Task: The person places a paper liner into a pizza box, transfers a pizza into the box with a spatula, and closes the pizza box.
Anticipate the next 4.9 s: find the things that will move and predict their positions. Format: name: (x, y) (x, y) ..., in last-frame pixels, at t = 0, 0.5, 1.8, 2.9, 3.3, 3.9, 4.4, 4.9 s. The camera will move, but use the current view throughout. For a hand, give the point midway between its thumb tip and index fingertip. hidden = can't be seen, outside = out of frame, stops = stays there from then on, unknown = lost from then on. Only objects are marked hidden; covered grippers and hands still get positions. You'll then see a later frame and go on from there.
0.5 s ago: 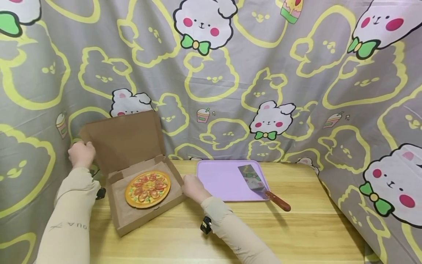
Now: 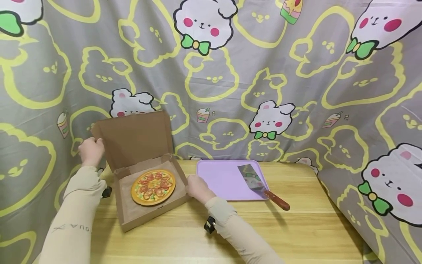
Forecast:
cardboard pizza box: (142, 171) (144, 170) (146, 172) (146, 174) (148, 179) (150, 186) (151, 189) (150, 190)
left hand: (95, 142) (97, 143) (97, 150) (101, 151) (100, 158) (106, 173) (103, 179) (111, 188)
right hand: (189, 189) (184, 162) (173, 131) (171, 133) (175, 144) (182, 159) (185, 164) (179, 174)

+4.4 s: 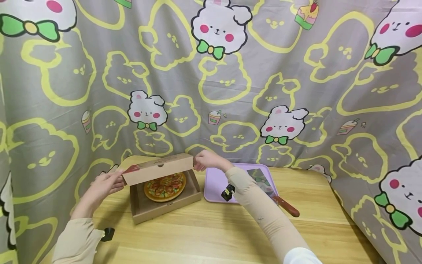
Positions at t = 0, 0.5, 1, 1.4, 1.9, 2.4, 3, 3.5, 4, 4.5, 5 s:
left hand: (120, 174) (127, 182) (131, 187) (133, 190) (134, 194) (133, 196) (133, 194) (130, 191) (127, 197) stops
right hand: (196, 164) (190, 173) (192, 180) (192, 185) (191, 188) (192, 189) (192, 187) stops

